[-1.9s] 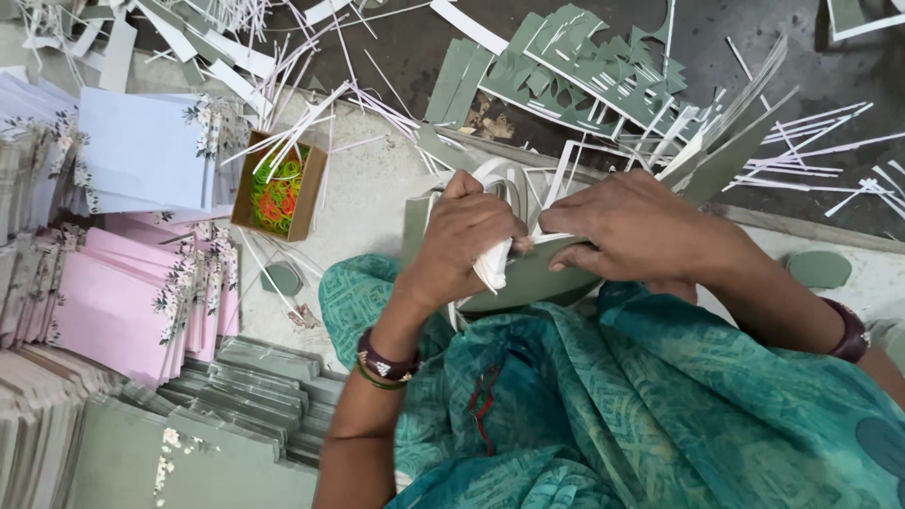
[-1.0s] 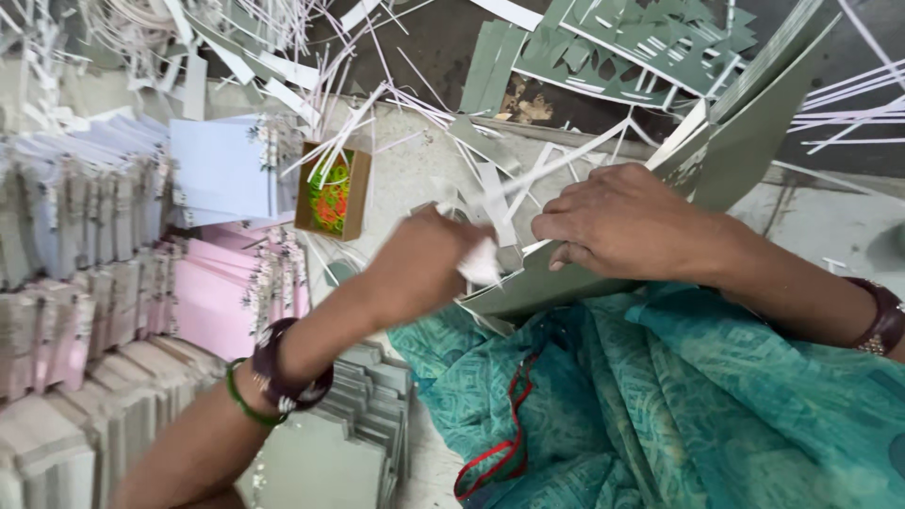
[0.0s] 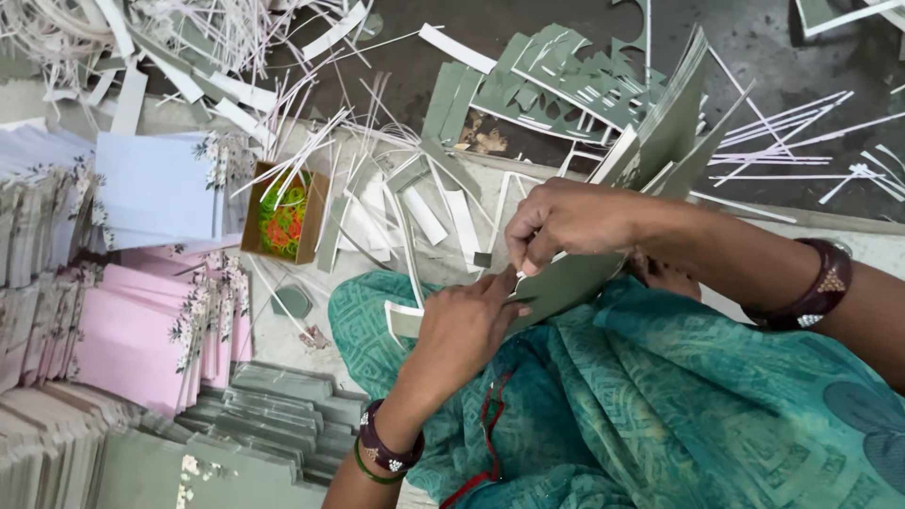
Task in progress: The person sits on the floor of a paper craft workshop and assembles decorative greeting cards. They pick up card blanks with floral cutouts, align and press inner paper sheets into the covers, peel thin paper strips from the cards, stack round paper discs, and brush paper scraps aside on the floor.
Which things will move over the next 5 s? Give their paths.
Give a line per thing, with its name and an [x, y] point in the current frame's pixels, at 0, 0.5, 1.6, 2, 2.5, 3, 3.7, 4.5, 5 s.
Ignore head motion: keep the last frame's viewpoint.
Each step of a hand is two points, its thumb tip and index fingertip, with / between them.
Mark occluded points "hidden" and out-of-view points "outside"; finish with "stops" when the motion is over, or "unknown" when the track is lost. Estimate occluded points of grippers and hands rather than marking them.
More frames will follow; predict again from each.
stack of green floral card blanks: [615, 240] [604, 237] [597, 233] [591, 242] [592, 216] [591, 222] [662, 11] [714, 53] [695, 96]
left hand: [523, 308]/[513, 264] [512, 294]/[504, 267] [508, 280]/[495, 252] [503, 276]/[498, 252] [498, 273]/[488, 251] [481, 298]/[468, 248] [472, 146]/[423, 112] [533, 174]/[523, 147] [539, 174]/[529, 153]
right hand: [532, 272]/[530, 270] [517, 260]/[515, 255] [536, 236]/[532, 235] [558, 200]/[567, 197] [610, 262]/[627, 221] [578, 224]/[568, 207] outside [806, 71]/[823, 31] [776, 124]/[785, 94]

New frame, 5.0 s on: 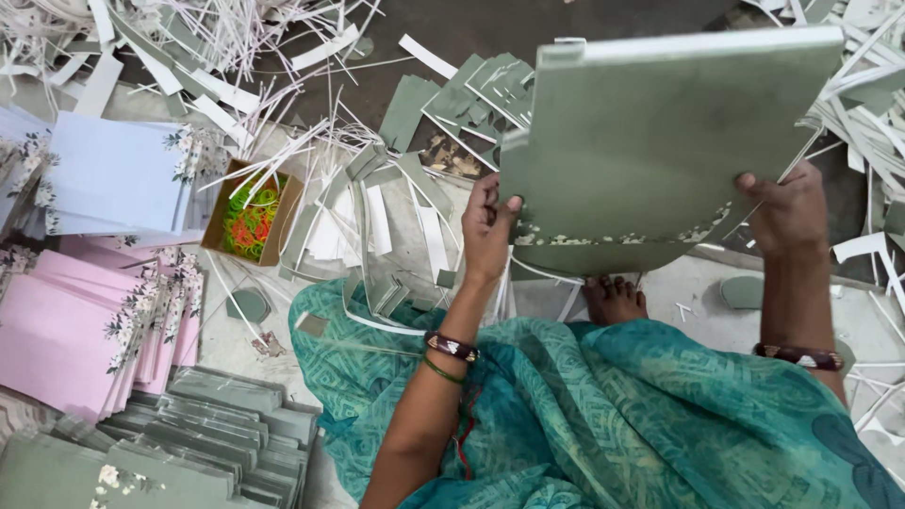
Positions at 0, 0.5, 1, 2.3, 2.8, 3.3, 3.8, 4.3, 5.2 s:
stack of green floral card blanks: [665, 148] [697, 15] [553, 175] outside outside outside outside outside hidden
bunch of long thin white paper strips: [512, 262] [552, 206] [554, 242] stops
stack of round green paper discs: [247, 305] [247, 305] [247, 305] [247, 305] [247, 305] [257, 310] [264, 313] [262, 320] [243, 224]
left hand: [518, 204]/[510, 183] [531, 255]/[529, 239] [460, 220]/[399, 168] outside outside [288, 303]/[258, 282] [286, 328]/[257, 297] [287, 333]/[247, 307] [269, 242]/[256, 237]
right hand: [733, 182]/[741, 156] [574, 300]/[584, 266] [528, 182]/[519, 151] unknown

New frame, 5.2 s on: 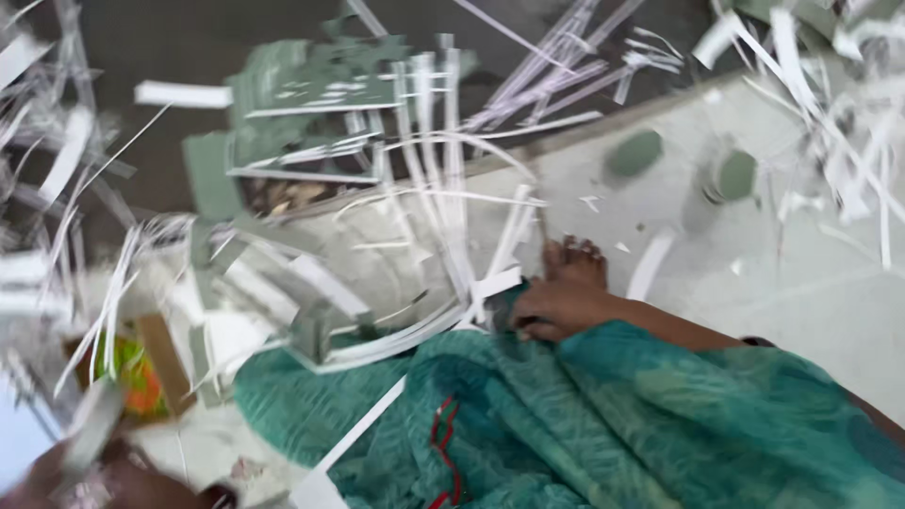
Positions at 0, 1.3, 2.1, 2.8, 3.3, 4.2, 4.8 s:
stack of round green paper discs: [93, 421] [610, 171] [620, 183] [625, 181] [632, 186] [631, 184] [636, 210]
stack of round green paper discs: [633, 154] [633, 154] [645, 188] [653, 159] [655, 161] [664, 152] [680, 176]
stack of round green paper discs: [733, 175] [707, 196] [684, 191] [640, 199] [645, 200] [639, 204] [637, 226]
left hand: [143, 407]/[127, 411] [588, 186]/[574, 163] [613, 201]/[588, 171] [599, 179]/[590, 178] [614, 156]/[590, 175] [622, 232]/[615, 149] [602, 247]/[635, 169]
right hand: [533, 334]/[523, 319] [701, 203]/[723, 194] [655, 205]/[684, 194] [646, 200]/[627, 199] [658, 201]/[630, 194] [643, 229]/[615, 221] [524, 283]/[546, 250]

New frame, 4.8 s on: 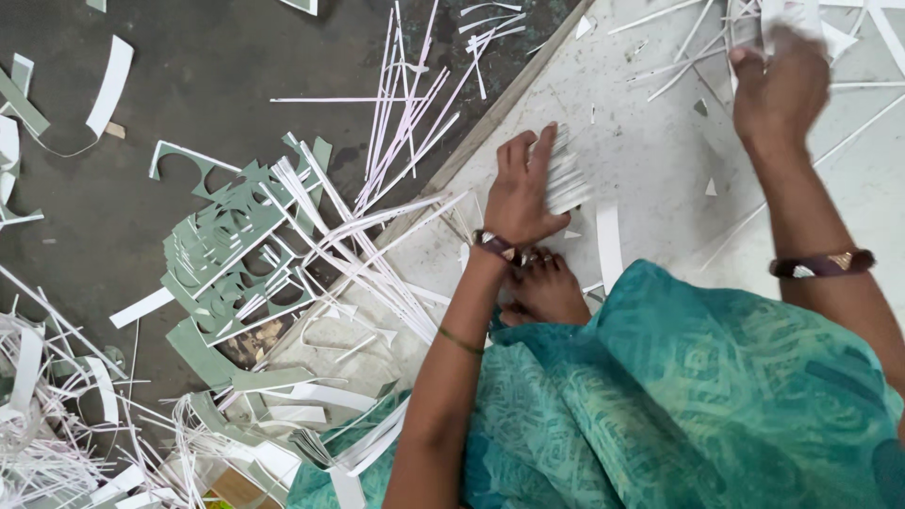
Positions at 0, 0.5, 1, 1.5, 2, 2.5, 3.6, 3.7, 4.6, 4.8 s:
stack of round green paper discs: [563, 178] [561, 160] [546, 160] [554, 159] [557, 157] [566, 162] [310, 272] [240, 352] [334, 476] [337, 482]
stack of round green paper discs: [559, 154] [560, 134] [542, 139] [549, 137] [553, 136] [554, 139] [268, 291] [197, 382] [307, 495] [308, 498]
stack of round green paper discs: [568, 199] [565, 187] [551, 183] [561, 186] [562, 188] [576, 185] [340, 274] [272, 347] [356, 475] [357, 482]
left hand: [563, 217]/[549, 126] [559, 205]/[553, 112] [566, 196]/[526, 121] [551, 167]/[515, 123] [551, 159]/[534, 121] [552, 159]/[542, 126] [390, 288]/[285, 263] [327, 347]/[221, 334] [363, 489]/[330, 470] [360, 500]/[329, 472]
right hand: [507, 288]/[511, 247] [565, 189]/[605, 103] [542, 186]/[558, 115] [564, 172]/[573, 108] [562, 168]/[573, 110] [578, 200]/[555, 126] [352, 312]/[270, 257] [284, 394]/[192, 348] [233, 461]/[235, 461] [238, 458]/[240, 456]

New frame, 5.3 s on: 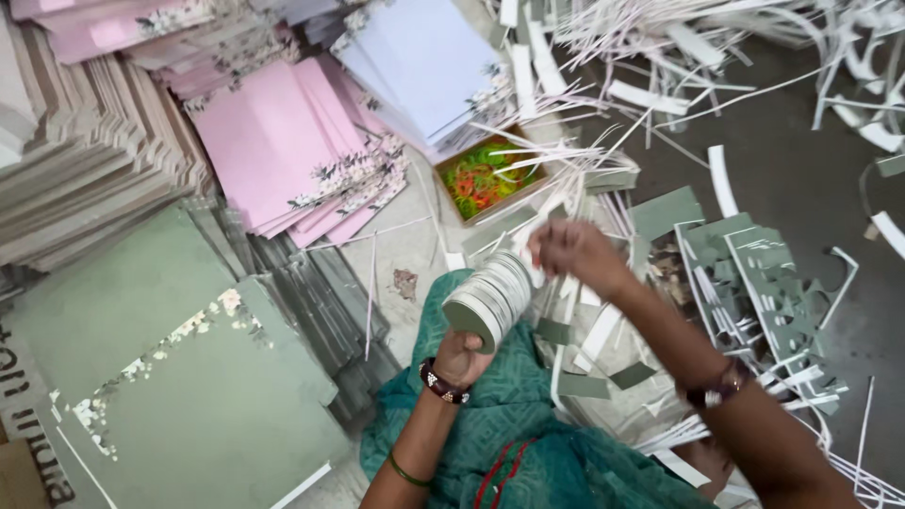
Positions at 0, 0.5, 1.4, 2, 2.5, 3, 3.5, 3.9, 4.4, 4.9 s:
stack of round green paper discs: [489, 300] [566, 339] [593, 265] [658, 278] [719, 355] [736, 372] [669, 352] [635, 362] [609, 369] [606, 363]
stack of round green paper discs: [509, 277] [608, 335] [594, 252] [640, 268] [721, 337] [755, 357] [680, 332] [645, 340] [620, 347] [618, 340]
stack of round green paper discs: [471, 320] [537, 355] [610, 296] [697, 312] [750, 399] [743, 416] [674, 389] [641, 393] [615, 401] [612, 395]
orange rubber band: [534, 254] [609, 291] [629, 428] hidden hidden [719, 413] [663, 390] [629, 376] [605, 374] [602, 358]
left hand: [476, 340]/[485, 288] [524, 384]/[582, 311] [611, 314]/[557, 211] [700, 324]/[603, 231] [716, 387]/[678, 311] [712, 419]/[740, 355] [676, 401]/[659, 319] [644, 409]/[630, 320] [612, 413]/[597, 322] [612, 415]/[591, 316]
right hand: [538, 244]/[534, 245] [618, 305]/[611, 290] [644, 436]/[659, 426] [807, 353]/[813, 309] [694, 388]/[748, 325] [717, 390]/[750, 325] [668, 366]/[682, 307] [679, 337]/[651, 336] [637, 352]/[649, 353] [640, 354]/[645, 345]

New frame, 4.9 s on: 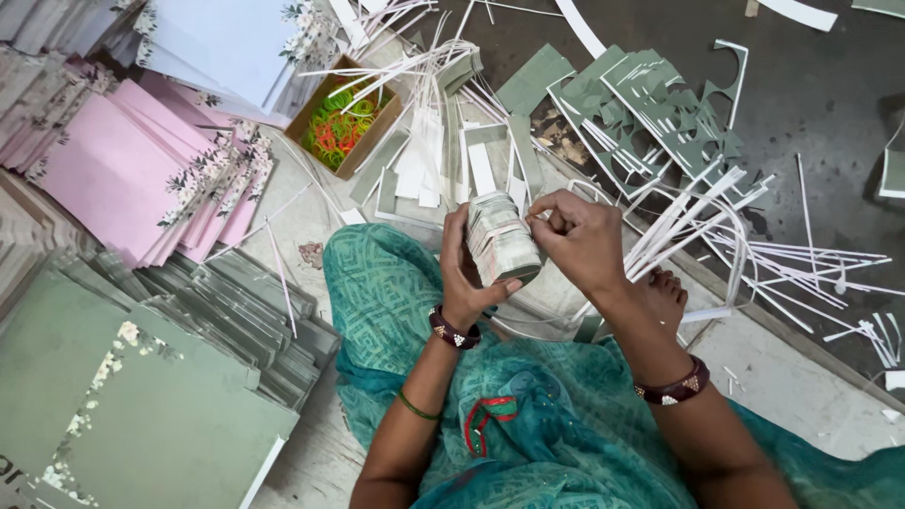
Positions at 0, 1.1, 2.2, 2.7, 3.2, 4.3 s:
stack of round green paper discs: [501, 240] [547, 302] [94, 329] [48, 366] [14, 380] [14, 380]
stack of round green paper discs: [492, 212] [549, 271] hidden hidden [51, 371] [51, 371]
stack of round green paper discs: [511, 266] [548, 331] [74, 331] [26, 373] outside outside
orange rubber band: [498, 238] [552, 278] hidden hidden hidden hidden
cardboard box of rubber bands: [342, 119] [342, 119] [342, 119] [342, 119] [342, 119] [122, 147]
pile of green and white paper scraps: [455, 173] [455, 173] [455, 173] [455, 173] [455, 173] [533, 145]
left hand: [518, 285]/[475, 203] [543, 358]/[550, 261] [87, 338]/[103, 311] [55, 367]/[5, 345] [141, 275]/[98, 272] [105, 215]/[86, 206]
right hand: [533, 218]/[535, 208] [573, 228]/[561, 218] [577, 143]/[584, 155] [590, 168]/[592, 162] [393, 214]/[376, 191] [409, 187]/[387, 168]

